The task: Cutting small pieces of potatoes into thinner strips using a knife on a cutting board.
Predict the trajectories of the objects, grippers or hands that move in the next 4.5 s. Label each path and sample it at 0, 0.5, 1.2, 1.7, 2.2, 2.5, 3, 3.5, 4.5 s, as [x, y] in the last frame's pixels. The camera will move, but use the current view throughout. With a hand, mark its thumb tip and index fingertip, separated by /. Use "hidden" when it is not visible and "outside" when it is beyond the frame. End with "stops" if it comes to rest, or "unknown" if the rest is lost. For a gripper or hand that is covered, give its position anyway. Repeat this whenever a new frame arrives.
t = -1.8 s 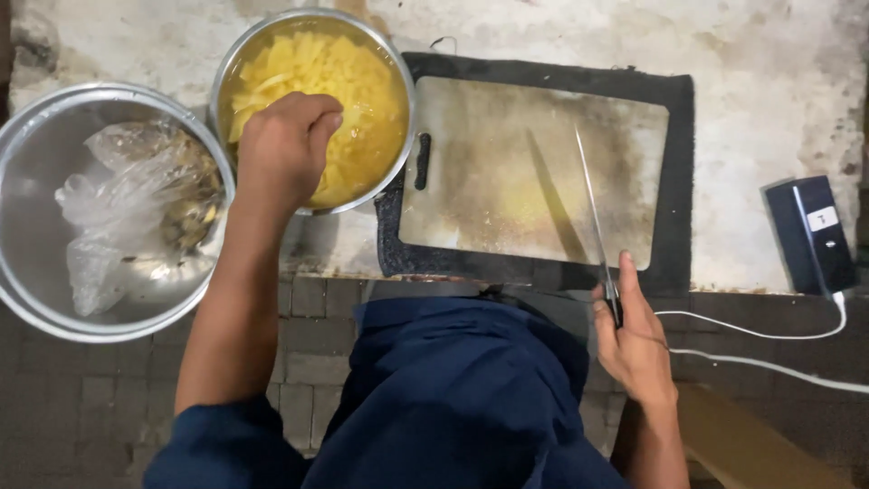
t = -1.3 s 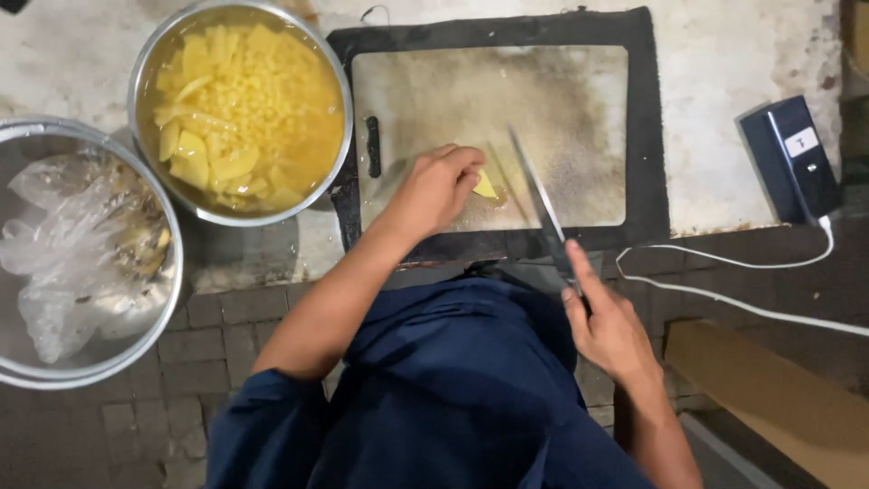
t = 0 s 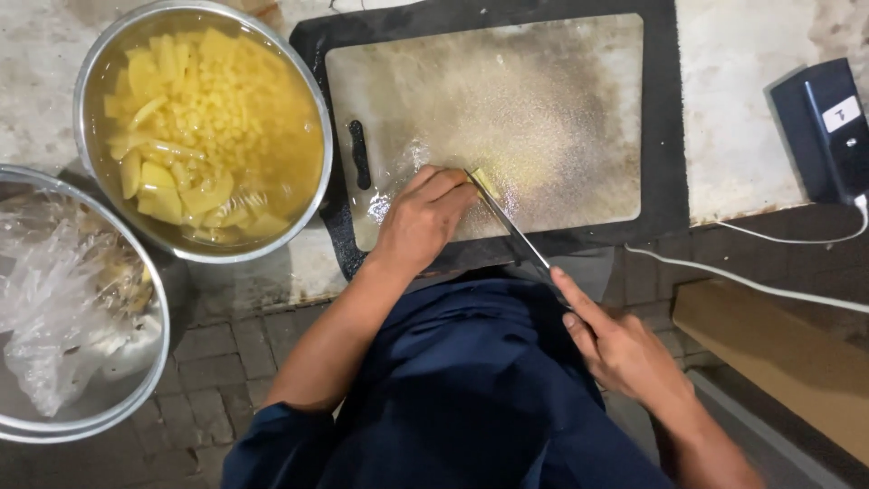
large kitchen knife with black handle: [527, 247] [569, 253] [556, 248] [544, 251] [534, 242] [544, 246] [540, 244] [530, 253] [547, 266]
small yellow potato slice: [478, 183] [480, 187] [496, 185] [489, 187] [486, 186] [488, 188] stops
left hand: [476, 191]/[476, 194] [468, 193]/[473, 183] [498, 206]/[501, 164] [498, 207]/[496, 193] [496, 204]/[497, 194] [492, 207]/[489, 197] [490, 207]/[489, 197] [486, 210]/[485, 200] [478, 207]/[502, 176]
right hand: [573, 323]/[551, 271] [593, 310]/[578, 256] [584, 329]/[578, 269] [577, 331]/[568, 272] [569, 321]/[555, 265] [579, 324]/[561, 267] [574, 317]/[553, 259] [568, 324]/[548, 268] [569, 317]/[563, 265]

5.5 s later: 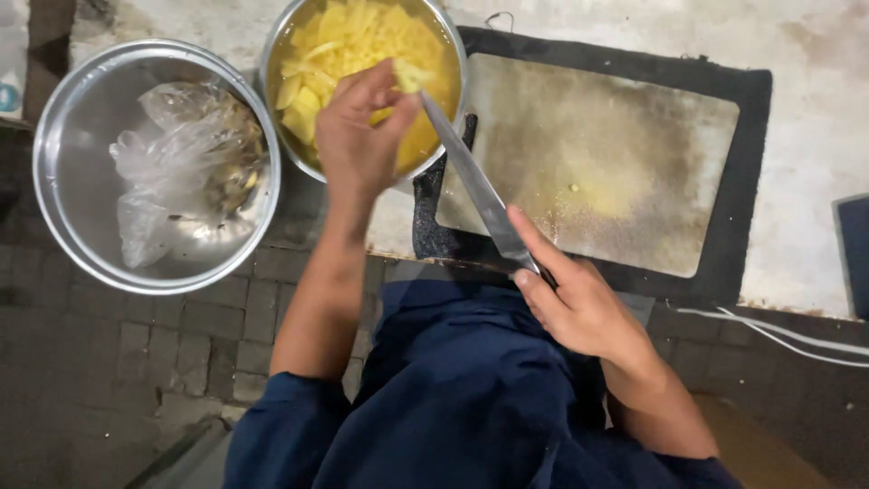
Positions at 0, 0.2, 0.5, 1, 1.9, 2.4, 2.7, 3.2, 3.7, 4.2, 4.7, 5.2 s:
large kitchen knife with black handle: [497, 223] [565, 244] [619, 285] [584, 284] [599, 267] [612, 259] [625, 249] [596, 269] [598, 252] [597, 265] [606, 264] [593, 268]
small yellow potato slice: hidden hidden hidden hidden hidden [398, 59] [564, 193] [576, 199] [576, 200] [576, 193] [579, 190] [582, 186]
left hand: [416, 103]/[401, 71] [357, 106]/[374, 94] [550, 185]/[562, 176] [507, 166]/[517, 161] [401, 50]/[406, 37] [394, 63]/[394, 62] [558, 190]/[565, 180] [564, 205]/[574, 198] [571, 202]/[577, 205] [568, 201]/[569, 206] [567, 199]/[567, 201] [572, 197]/[572, 199]
right hand: [525, 276]/[519, 210] [581, 303]/[585, 241] [623, 337]/[644, 285] [593, 335]/[609, 277] [593, 319]/[623, 270] [599, 315]/[632, 267] [617, 319]/[639, 271] [604, 341]/[612, 288] [608, 327]/[608, 268] [614, 337]/[608, 281] [616, 331]/[614, 278] [611, 318]/[601, 270]

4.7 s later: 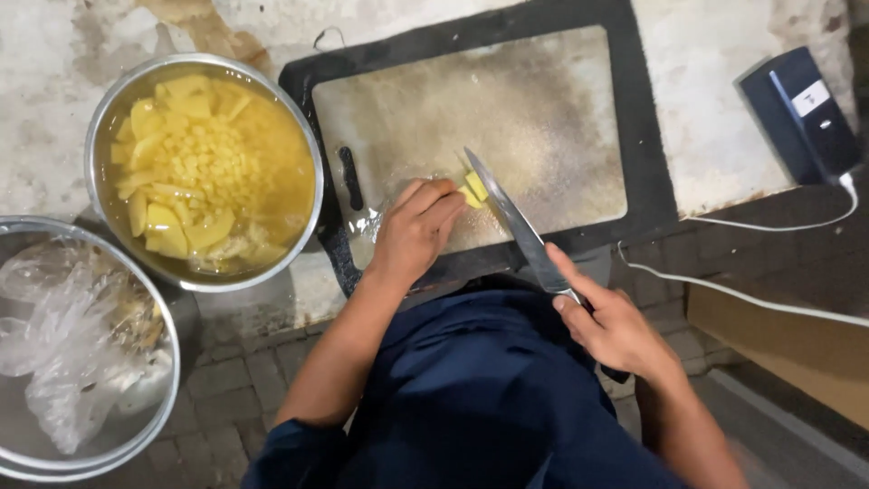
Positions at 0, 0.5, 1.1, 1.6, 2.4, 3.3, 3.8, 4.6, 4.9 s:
large kitchen knife with black handle: [532, 246] [521, 255] [570, 260] [543, 246] [529, 248] [523, 250] [531, 248] [515, 263] [520, 255]
small yellow potato slice: [471, 190] [471, 187] [477, 183] [485, 199] [486, 205] [480, 213] [482, 209] [478, 205] [474, 207]
left hand: [463, 204]/[465, 205] [466, 202]/[468, 203] [501, 192]/[483, 165] [489, 217]/[499, 212] [490, 217]/[489, 212] [486, 223]/[485, 215] [480, 226]/[477, 219] [469, 228]/[470, 227] [469, 227]/[471, 226]
right hand: [565, 309]/[544, 257] [555, 299]/[530, 253] [581, 316]/[593, 261] [566, 316]/[562, 262] [558, 323]/[544, 265] [564, 314]/[542, 258] [565, 312]/[544, 251] [554, 325]/[530, 267] [560, 315]/[537, 259]

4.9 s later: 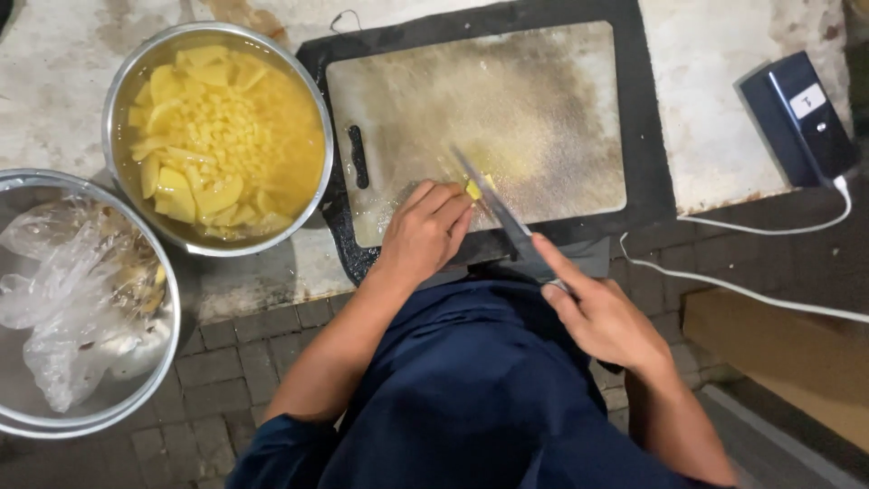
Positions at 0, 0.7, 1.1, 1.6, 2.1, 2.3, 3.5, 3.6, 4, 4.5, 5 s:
large kitchen knife with black handle: [520, 235] [511, 248] [488, 232] [436, 224] [531, 234] [520, 234] [529, 227] [524, 231] [515, 227] [500, 194] [545, 233]
small yellow potato slice: [478, 186] [477, 186] [452, 167] hidden hidden hidden hidden hidden hidden hidden hidden
longer yellow potato slice: hidden hidden hidden hidden hidden [194, 155] [465, 174] [467, 171] stops
left hand: [472, 206]/[473, 205] [476, 201]/[483, 170] [457, 187]/[444, 153] [169, 170]/[188, 144] [169, 181]/[192, 121] [163, 171]/[189, 147] [463, 187]/[458, 165] [463, 191]/[467, 179] [476, 185]/[477, 180] [473, 181]/[476, 180] [468, 185]/[473, 185]
right hand: [557, 295]/[537, 241] [533, 286]/[521, 235] [512, 280]/[498, 227] [482, 274]/[451, 216] [552, 287]/[556, 224] [546, 287]/[545, 227] [562, 293]/[549, 237] [555, 298]/[542, 241] [547, 301]/[531, 243] [537, 258]/[513, 198] [586, 295]/[559, 236]

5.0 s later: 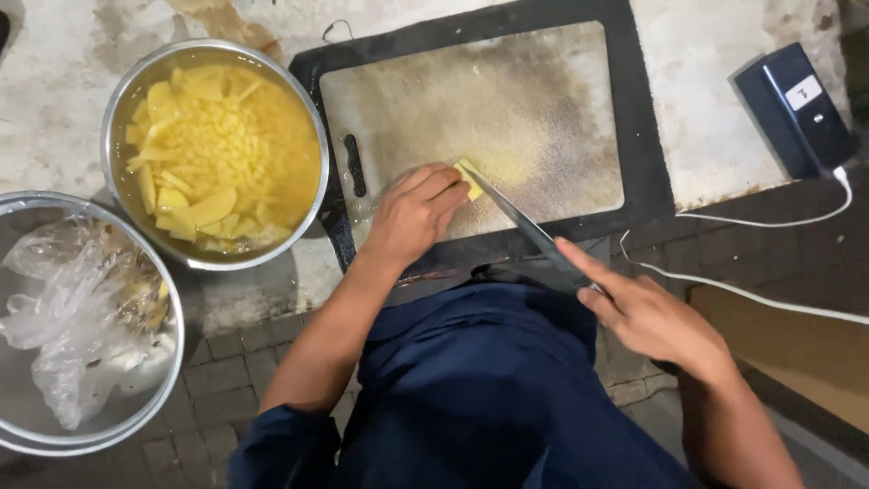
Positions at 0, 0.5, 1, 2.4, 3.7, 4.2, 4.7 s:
large kitchen knife with black handle: [542, 239] [532, 241] [505, 214] [569, 248] [567, 258] [535, 241] [532, 237]
longer yellow potato slice: [467, 181] [469, 180] [470, 176] [478, 192] [480, 186] [484, 197] [486, 193]
left hand: [463, 194]/[469, 194] [458, 191]/[466, 190] [464, 192]/[467, 190] [467, 194]/[468, 174] [476, 192]/[481, 187] [487, 208]/[483, 190] [486, 209]/[485, 196]
right hand: [585, 300]/[557, 241] [577, 306]/[558, 247] [548, 276]/[524, 217] [596, 309]/[586, 245] [584, 316]/[581, 254] [563, 313]/[551, 255] [569, 312]/[551, 256]

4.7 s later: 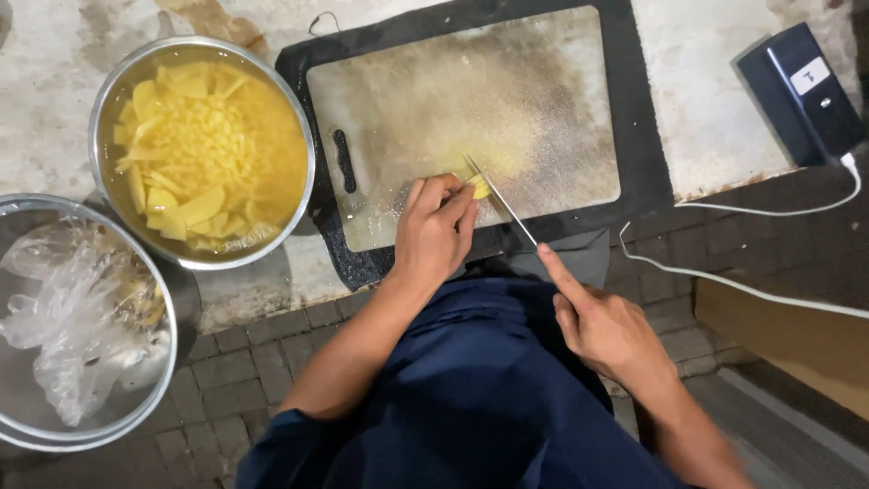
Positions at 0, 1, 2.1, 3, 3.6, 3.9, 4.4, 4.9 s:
large kitchen knife with black handle: [524, 231] [526, 227] [502, 232] [498, 233] [503, 234] [499, 237] [496, 236] [489, 234]
left hand: [476, 204]/[474, 191] [471, 205]/[470, 192] [463, 207]/[460, 199] [460, 210]/[453, 204] [467, 210]/[462, 214] stops
right hand: [562, 308]/[543, 250] [548, 281]/[529, 213] [539, 297]/[514, 233] [534, 294]/[510, 231] [541, 298]/[516, 235] [539, 302]/[513, 237] [536, 300]/[509, 238] [529, 294]/[503, 234]

